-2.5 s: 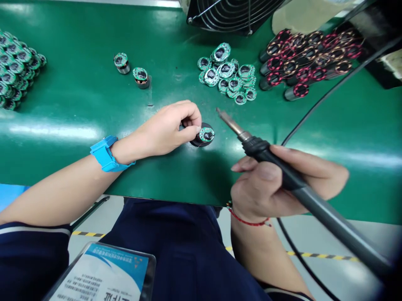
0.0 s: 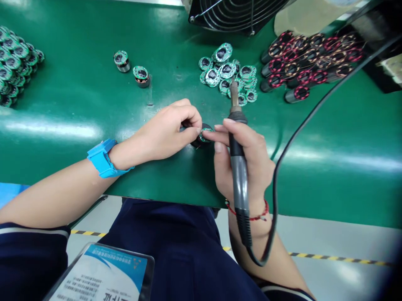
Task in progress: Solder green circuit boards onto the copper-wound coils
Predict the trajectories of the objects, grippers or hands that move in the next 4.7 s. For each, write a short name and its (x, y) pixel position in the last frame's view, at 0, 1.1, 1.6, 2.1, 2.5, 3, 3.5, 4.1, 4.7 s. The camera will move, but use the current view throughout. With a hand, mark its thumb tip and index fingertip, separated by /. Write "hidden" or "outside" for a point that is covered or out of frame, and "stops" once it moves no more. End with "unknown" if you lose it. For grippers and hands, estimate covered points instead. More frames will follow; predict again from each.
soldering iron: (238, 159) (306, 175) (311, 171) (225, 144) (228, 145) (230, 147) (238, 159) (301, 173) (291, 174)
left hand: (193, 129)/(195, 135) (190, 128)/(193, 133) (189, 128)/(193, 134) (191, 130)/(191, 132) (190, 140)/(190, 144) (197, 137)/(199, 142) (191, 133)/(194, 139) (189, 134)/(191, 141) (189, 134)/(191, 140)
right hand: (216, 146)/(223, 119) (292, 163)/(266, 142) (299, 169)/(308, 130) (206, 144)/(205, 116) (200, 146)/(210, 114) (205, 150)/(213, 119) (213, 149)/(220, 124) (306, 170)/(276, 141) (298, 168)/(265, 142)

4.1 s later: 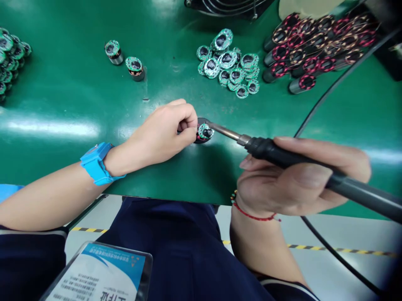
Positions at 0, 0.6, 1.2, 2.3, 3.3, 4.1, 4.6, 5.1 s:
soldering iron: (308, 168) (297, 169) (298, 167) (223, 139) (259, 150) (257, 138) (297, 122) (400, 42)
copper coil with green circuit board: (204, 133) (205, 133) (204, 133) (200, 133) (219, 141) (217, 137) (176, 100) (150, 92)
left hand: (187, 129)/(189, 137) (187, 129)/(189, 136) (187, 129)/(189, 136) (190, 139)/(204, 123) (218, 125)/(226, 119) (211, 127)/(233, 130) (179, 106)/(179, 97) (145, 84)/(145, 83)
right hand: (315, 164)/(280, 133) (305, 162)/(268, 135) (322, 170)/(301, 137) (198, 142)/(205, 111) (210, 149)/(237, 129) (205, 147)/(237, 117) (239, 125)/(275, 73) (360, 28)/outside

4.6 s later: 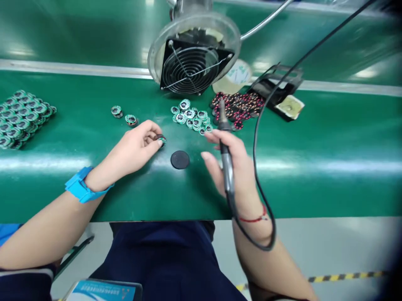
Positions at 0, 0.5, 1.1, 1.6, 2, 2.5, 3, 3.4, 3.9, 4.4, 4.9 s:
soldering iron: (226, 152) (262, 113) (235, 116) (201, 145) (202, 158) (201, 156) (197, 159) (202, 156) (197, 157) (219, 150) (223, 154)
copper coil with green circuit board: (161, 140) (143, 134) (141, 130) (138, 127) stops
red copper-wound coil: hidden hidden hidden (182, 154) (180, 160) (183, 160) (179, 163) (181, 162) (182, 158) stops
left hand: (163, 143)/(163, 137) (140, 130)/(139, 128) (157, 137)/(157, 128) (182, 149)/(181, 159) (183, 147)/(178, 164) (176, 153)/(170, 161) (172, 151)/(168, 157) (179, 158)/(172, 162) (161, 135)/(157, 139) (185, 113)/(190, 100) (175, 126)/(178, 117)
right hand: (201, 154)/(208, 129) (245, 107)/(243, 95) (221, 127)/(224, 108) (175, 160)/(178, 141) (181, 168)/(182, 148) (182, 167)/(182, 148) (179, 170)/(175, 156) (180, 168)/(181, 152) (180, 164)/(181, 148) (203, 154)/(205, 137) (206, 155)/(208, 138)

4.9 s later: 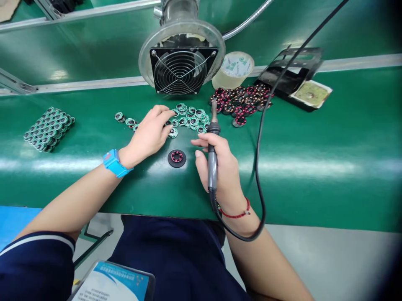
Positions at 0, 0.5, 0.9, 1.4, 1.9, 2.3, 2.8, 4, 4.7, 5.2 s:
soldering iron: (213, 152) (208, 154) (206, 150) (205, 150) (197, 155) (188, 153) (191, 151) hidden (210, 179) (207, 179)
round green circuit board: (173, 132) (171, 133) (172, 134) (183, 149) (177, 158) stops
left hand: (170, 127)/(174, 119) (167, 136)/(167, 134) (175, 139)/(172, 135) (180, 152)/(177, 154) (174, 160)/(176, 156) (164, 155)/(169, 156) (172, 155)/(173, 157) (169, 154)/(169, 156) stops
right hand: (198, 154)/(196, 137) (195, 154)/(191, 138) (184, 156)/(189, 136) (182, 158)/(190, 133) (178, 165)/(181, 138) (177, 162)/(171, 140) (174, 162)/(174, 139) unknown

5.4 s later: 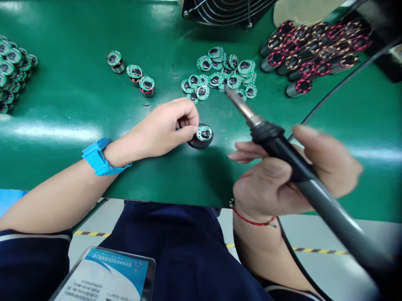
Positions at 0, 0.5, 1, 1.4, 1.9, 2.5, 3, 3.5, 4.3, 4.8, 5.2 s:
soldering iron: (305, 177) (225, 148) (238, 159) (233, 163) (311, 179) (302, 180) (299, 181) (221, 144) (225, 146) (229, 159) (237, 161)
left hand: (191, 128)/(191, 132) (187, 133)/(190, 138) (197, 132)/(195, 137) (190, 129)/(191, 136) (184, 128)/(187, 136) (185, 129)/(188, 137) (185, 129)/(188, 136) (185, 129)/(187, 136) (190, 132)/(193, 139) (197, 133)/(198, 138) (189, 132)/(194, 139)
right hand: (267, 163)/(316, 128) (203, 142)/(205, 112) (208, 150)/(218, 118) (212, 146)/(213, 121) (283, 170)/(284, 137) (279, 169)/(261, 145) (279, 169)/(266, 142) (202, 146)/(202, 116) (203, 143)/(205, 113) (209, 150)/(209, 126) (215, 146)/(213, 123)

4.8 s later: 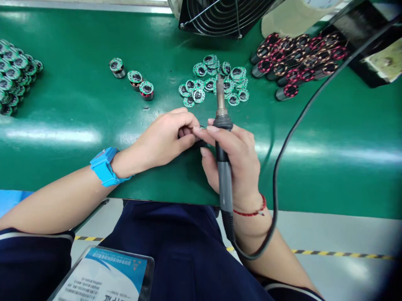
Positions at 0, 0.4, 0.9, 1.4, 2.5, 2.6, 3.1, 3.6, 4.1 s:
soldering iron: (223, 157) (231, 158) (287, 165) (277, 170) (257, 154) (234, 143) (223, 143) (271, 166) (260, 160)
left hand: (194, 134)/(195, 139) (187, 133)/(191, 139) stops
right hand: (205, 150)/(203, 126) (210, 146)/(208, 124) (270, 164)/(277, 135) (282, 170)/(266, 140) (235, 145)/(255, 117) (212, 142)/(223, 114) (203, 143)/(211, 114) (311, 177)/(278, 145) (289, 166)/(258, 136)

